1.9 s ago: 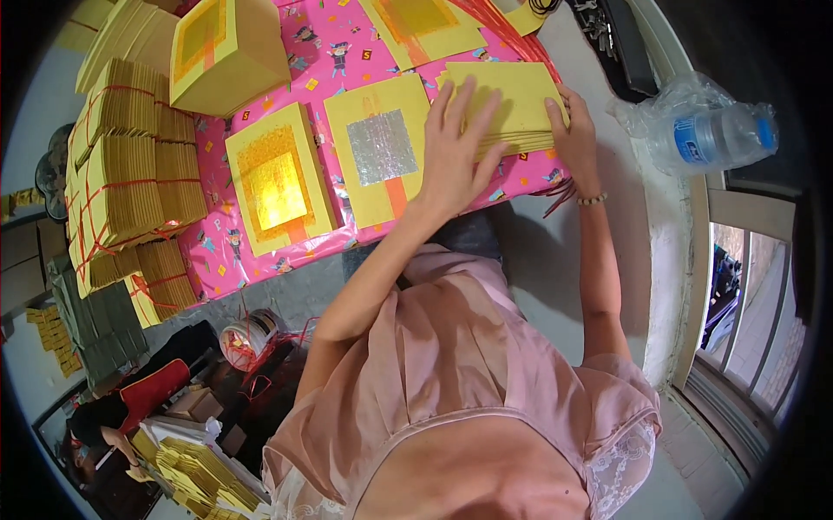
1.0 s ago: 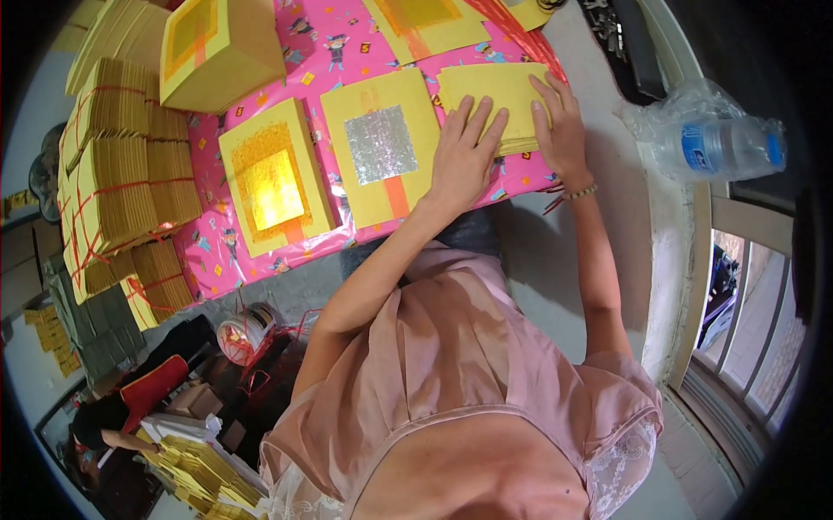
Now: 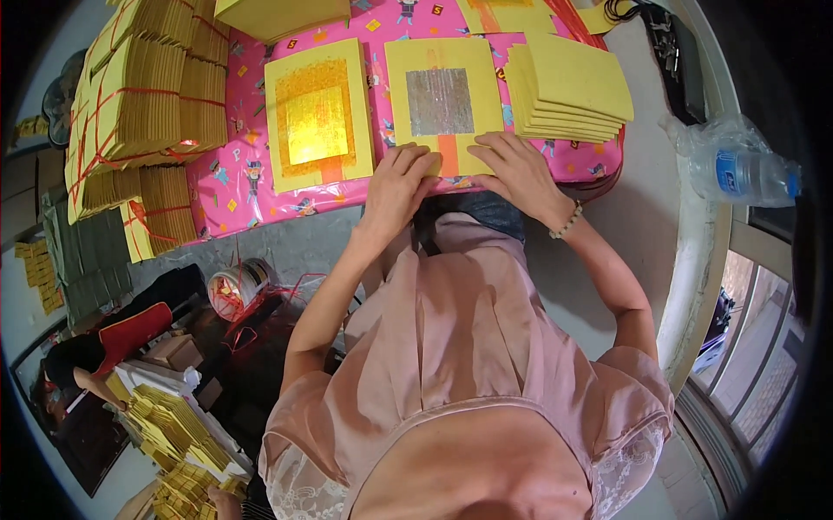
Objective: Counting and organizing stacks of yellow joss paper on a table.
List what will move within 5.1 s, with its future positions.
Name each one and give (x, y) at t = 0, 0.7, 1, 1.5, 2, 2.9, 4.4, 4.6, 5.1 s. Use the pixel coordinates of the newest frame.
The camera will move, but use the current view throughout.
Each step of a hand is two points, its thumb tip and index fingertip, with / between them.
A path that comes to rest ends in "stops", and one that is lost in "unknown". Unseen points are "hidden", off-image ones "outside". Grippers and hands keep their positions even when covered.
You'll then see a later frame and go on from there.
bunch of silver-foil yellow joss paper: (440, 104) (440, 104) (439, 104) (440, 103) (439, 103) (440, 90) (443, 69) stops
left hand: (431, 180)/(435, 156) (430, 169)/(430, 159) (429, 168)/(430, 159) (437, 176)/(434, 156) (434, 177)/(432, 156) (428, 155)/(432, 140) (469, 121)/(462, 73) stops
right hand: (478, 178)/(474, 148) (482, 166)/(483, 159) (482, 165)/(481, 158) (481, 164)/(482, 153) (480, 163)/(483, 150) (478, 158)/(470, 143) (443, 41)/(442, 40) stops

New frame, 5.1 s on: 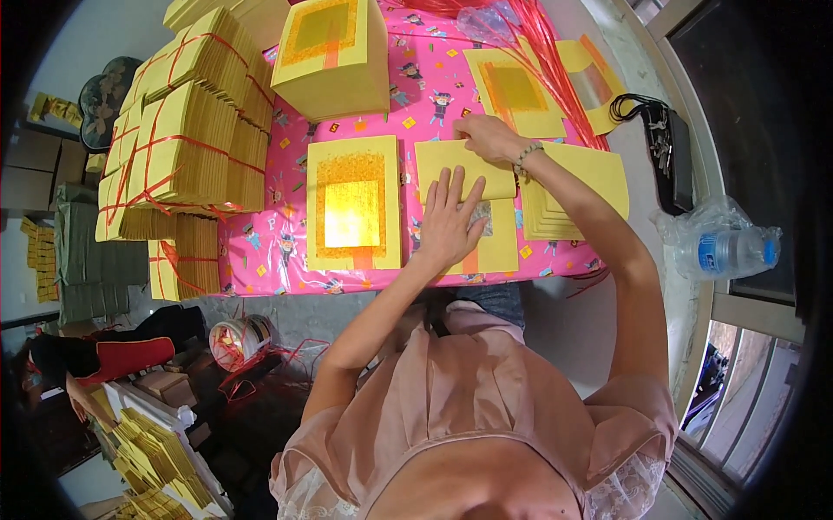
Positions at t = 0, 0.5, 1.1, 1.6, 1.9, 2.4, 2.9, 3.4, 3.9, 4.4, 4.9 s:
bunch of silver-foil yellow joss paper: (465, 170) (465, 170) (464, 170) (466, 171) (464, 168) (468, 169) (469, 174) (467, 169) (460, 166) (481, 190) (536, 200)
left hand: (483, 220)/(480, 178) (483, 221)/(480, 179) (483, 220)/(481, 180) (484, 220)/(482, 180) (476, 221)/(474, 187) (474, 222)/(470, 180) (448, 217)/(447, 173) (433, 197)/(404, 167) (421, 189)/(401, 161) (425, 208)/(407, 171) (478, 207)/(451, 165)
right hand: (468, 145)/(464, 139) (467, 146)/(464, 139) (461, 144)/(450, 140) (456, 149)/(446, 140) (455, 197)/(463, 166) (455, 228)/(477, 180) (458, 223)/(465, 181) (468, 196)/(471, 174) (476, 192)/(496, 158) (524, 189)/(536, 159) (566, 208)/(582, 178)

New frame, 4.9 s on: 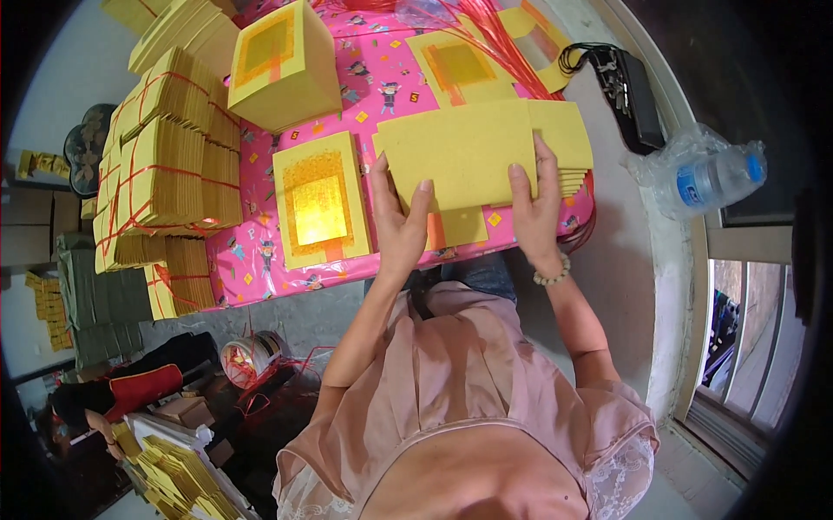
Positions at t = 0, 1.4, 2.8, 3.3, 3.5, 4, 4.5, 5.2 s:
bunch of silver-foil yellow joss paper: (458, 153) (530, 151) (535, 132) stops
left hand: (427, 181)/(395, 146) (512, 161)/(482, 125) (446, 213)/(447, 194) (339, 248)/(337, 235) (305, 256)/(301, 244) (293, 250)/(287, 236) (310, 254)/(294, 237) (335, 263)/(321, 243)
right hand: (518, 164)/(531, 132) (548, 144)/(565, 115) (539, 136)/(539, 107) (460, 196)/(452, 181) (393, 249)/(384, 233) (367, 255)/(355, 233) (368, 251)/(363, 237) (363, 242)/(363, 236)

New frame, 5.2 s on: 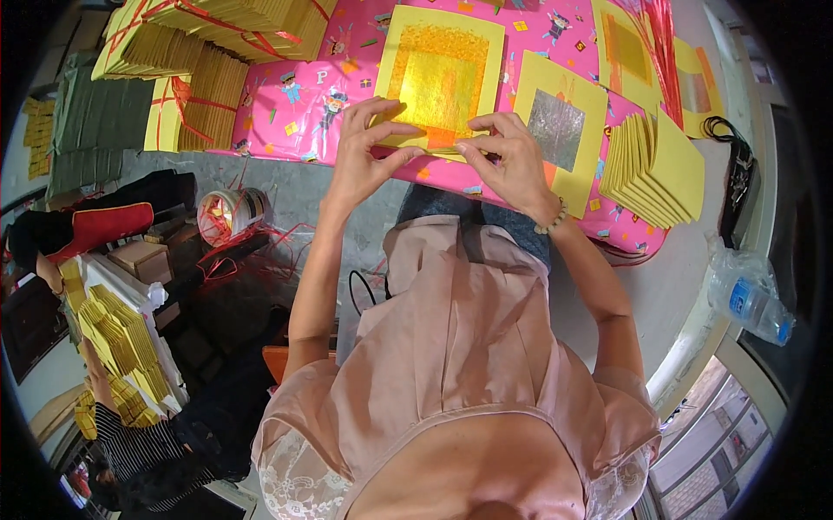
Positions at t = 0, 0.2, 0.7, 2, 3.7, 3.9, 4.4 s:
bunch of gold-foil yellow joss paper: (440, 83) (440, 83) (439, 82) (443, 47) (439, 47) (447, 44) (440, 44)
left hand: (415, 154)/(412, 125) (415, 155)/(414, 132) (416, 155)/(412, 132) (466, 98)/(468, 50) (454, 92)/(456, 58) (456, 90)/(464, 58) (434, 82)/(442, 51)
right hand: (463, 150)/(464, 143) (464, 149)/(464, 143) (465, 146)/(465, 142) (476, 27)/(484, 17) (463, 75)/(458, 43) (469, 104)/(471, 60) (422, 118)/(445, 61)

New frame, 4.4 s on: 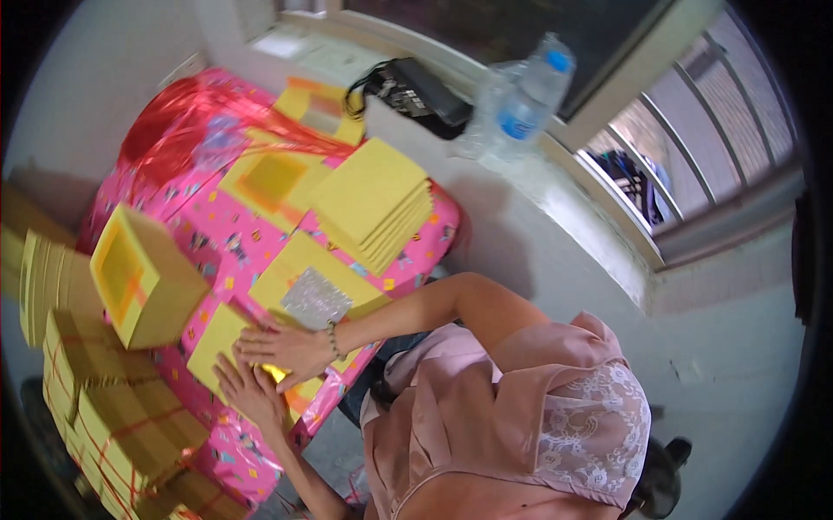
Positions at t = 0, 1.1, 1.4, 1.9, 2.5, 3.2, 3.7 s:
bunch of gold-foil yellow joss paper: (228, 351) (224, 348) (218, 346) (209, 380) (253, 442) (248, 447) (241, 457)
left hand: (256, 368)/(234, 349) (236, 392)/(217, 372) (204, 389)/(193, 391) (210, 417)/(198, 416) (248, 472)/(238, 466) (246, 474)/(235, 482) (301, 416)/(281, 408)
right hand: (280, 389)/(242, 351) (255, 380)/(245, 363) (241, 364)/(241, 351) (270, 365)/(256, 360) (299, 370)/(282, 367) (317, 386)/(305, 380) (305, 383)/(303, 382)

